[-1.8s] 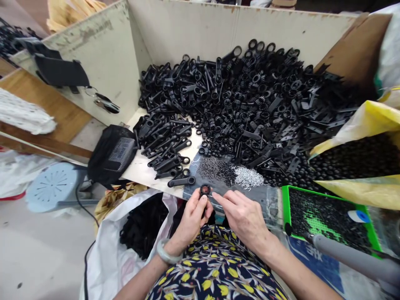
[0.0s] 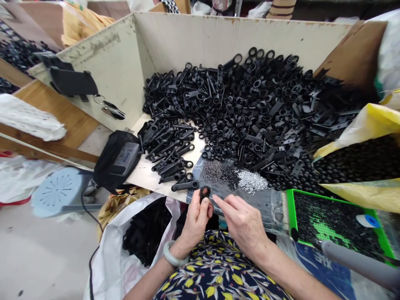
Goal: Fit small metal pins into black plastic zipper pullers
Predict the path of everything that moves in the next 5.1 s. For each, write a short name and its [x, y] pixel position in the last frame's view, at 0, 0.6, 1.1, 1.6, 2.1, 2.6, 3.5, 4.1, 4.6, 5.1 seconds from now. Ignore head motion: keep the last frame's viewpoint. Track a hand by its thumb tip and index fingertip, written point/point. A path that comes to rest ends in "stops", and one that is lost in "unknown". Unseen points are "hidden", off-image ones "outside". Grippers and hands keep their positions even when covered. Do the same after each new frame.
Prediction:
black plastic zipper puller: [204, 197] [205, 198] [211, 201] [197, 192] [183, 184] [186, 188] stops
black plastic zipper puller: hidden hidden hidden hidden hidden hidden [204, 197] [205, 204] [209, 204] [213, 212]
thin metal pick tool: hidden hidden hidden hidden [224, 193] [234, 173] [224, 181] [226, 197] [229, 190] [233, 187]
left hand: [208, 198]/[210, 194] [209, 199]/[211, 197] [216, 200]/[215, 205] unknown
right hand: [224, 206]/[214, 197] [226, 206]/[216, 197] [224, 209]/[219, 203] [227, 203]/[224, 206] [236, 199]/[227, 193] [236, 181]/[234, 176] [226, 183]/[227, 187] [227, 197]/[226, 201] [228, 194]/[227, 194] [220, 203]/[214, 196]

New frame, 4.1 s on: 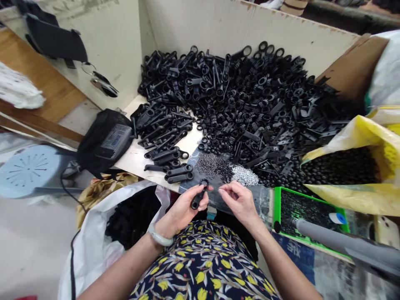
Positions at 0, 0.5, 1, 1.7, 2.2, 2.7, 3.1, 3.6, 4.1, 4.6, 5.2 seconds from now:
black plastic zipper puller: [199, 194] [202, 196] [205, 203] [213, 190] [197, 186] [194, 185] [201, 185] [206, 185] [204, 189] [205, 186] [209, 195]
thin metal pick tool: [220, 190] [222, 183] [227, 181] [233, 178] [222, 174] [220, 175] [225, 176] [220, 186] stops
left hand: [207, 187]/[212, 191] [211, 191]/[213, 191] [216, 199]/[215, 204] [216, 189]/[213, 192] [210, 184]/[207, 190] [208, 184]/[205, 188] [214, 184]/[212, 188] [220, 185]/[217, 190] [218, 190]/[214, 195] [218, 188]/[207, 196] [218, 200]/[217, 195]
right hand: [221, 190]/[220, 193] [222, 187]/[220, 187] [214, 195]/[208, 188] [235, 180]/[233, 181] [226, 178]/[224, 180] [223, 178]/[222, 179] [226, 178]/[225, 181] [222, 185]/[221, 187] [219, 189]/[218, 193] [220, 192]/[218, 189] [223, 192]/[220, 189]

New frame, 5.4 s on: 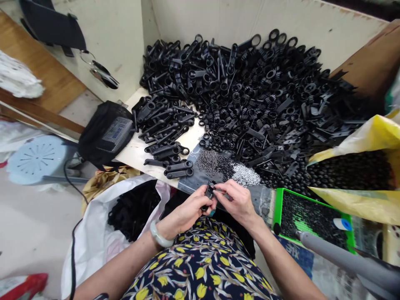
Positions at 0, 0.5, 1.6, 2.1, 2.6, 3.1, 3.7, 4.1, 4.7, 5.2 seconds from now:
black plastic zipper puller: [208, 195] [210, 191] [207, 187] [207, 187] [207, 190] [178, 169] [180, 174] stops
black plastic zipper puller: hidden hidden hidden hidden hidden hidden hidden [182, 121] [218, 180] [203, 183]
thin metal pick tool: [214, 189] [215, 190] [218, 182] [213, 188] [214, 190] [220, 176] [234, 166] [225, 163] [234, 173] [227, 179]
left hand: [214, 204]/[214, 197] [212, 206]/[215, 198] [211, 187]/[212, 191] [212, 188]/[212, 192] [212, 190]/[211, 193] [177, 166]/[185, 154] [184, 130]/[181, 132] [185, 126]/[183, 124] [216, 180]/[218, 181] [212, 180]/[208, 190]
right hand: [217, 192]/[213, 188] [216, 192]/[214, 192] [223, 195]/[216, 182] [226, 196]/[215, 186] [226, 200]/[215, 191] [231, 185]/[222, 178] [235, 172]/[234, 170] [228, 169]/[226, 171] [236, 175]/[232, 176] [230, 183]/[227, 184]

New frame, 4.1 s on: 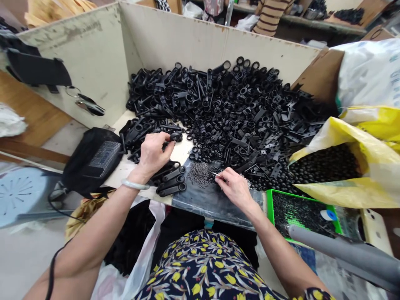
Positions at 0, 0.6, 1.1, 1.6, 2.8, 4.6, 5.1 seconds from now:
black plastic zipper puller: [169, 140] [210, 191] [195, 196] [191, 197] [194, 195] hidden hidden
thin metal pick tool: [215, 173] [224, 181] [219, 189] [217, 193] [210, 195] hidden hidden
left hand: [172, 144]/[170, 142] [208, 191]/[210, 192] [204, 192]/[201, 202] [204, 194]/[202, 197] [207, 195]/[206, 198] unknown
right hand: [218, 179]/[217, 181] [226, 183]/[223, 184] [221, 192]/[219, 194] [221, 193]/[218, 193] [210, 195]/[211, 195] unknown

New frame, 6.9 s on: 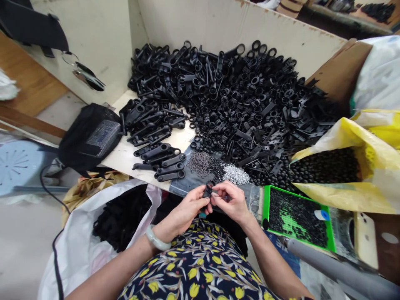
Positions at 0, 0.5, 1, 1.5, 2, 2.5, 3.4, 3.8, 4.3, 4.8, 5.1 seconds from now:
black plastic zipper puller: [208, 193] [208, 191] [206, 190] [206, 189] [205, 188] [204, 189] [171, 171] [171, 176] stops
black plastic zipper puller: hidden hidden hidden hidden hidden hidden hidden hidden [162, 128] [182, 176] [194, 187]
thin metal pick tool: [214, 194] [212, 193] [210, 192] [211, 188] [212, 189] [210, 191] [219, 190] [213, 176] [220, 163] [205, 173] [213, 176]
left hand: [216, 200]/[216, 194] [213, 200]/[216, 191] [213, 192]/[214, 193] [211, 189]/[213, 191] [210, 189]/[212, 188] [210, 189]/[210, 192] [172, 173]/[177, 163] [161, 139]/[163, 137] [163, 130]/[159, 133] [182, 170]/[182, 174] [196, 183]/[198, 184]
right hand: [215, 194]/[213, 190] [213, 192]/[212, 190] [213, 194]/[209, 195] [219, 194]/[211, 187] [223, 198]/[213, 190] [220, 198]/[211, 191] [229, 198]/[220, 190] [221, 183]/[214, 178] [221, 169]/[218, 169] [207, 175]/[207, 176] [214, 181]/[213, 182]

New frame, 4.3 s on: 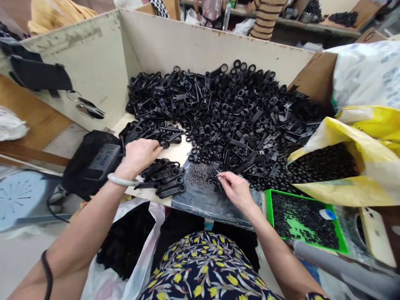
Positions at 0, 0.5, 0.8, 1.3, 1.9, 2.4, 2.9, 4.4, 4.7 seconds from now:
black plastic zipper puller: [159, 146] [181, 191] [195, 200] [193, 199] [197, 200] [199, 204] [192, 197] stops
thin metal pick tool: [218, 172] [204, 184] [212, 186] [209, 186] [202, 190] [202, 193] [223, 183] [212, 189] [205, 198]
left hand: [160, 148]/[156, 151] [181, 185]/[181, 189] [196, 196]/[198, 196] [198, 198]/[197, 194] [202, 201]/[203, 198] [205, 205]/[205, 205] [203, 200]/[201, 201] stops
right hand: [220, 179]/[217, 179] [207, 186]/[207, 187] [214, 192]/[213, 193] [211, 189]/[210, 190] [203, 195]/[199, 192] [204, 198]/[200, 196] [224, 188]/[222, 186] [214, 191]/[212, 193] [207, 198]/[207, 200]

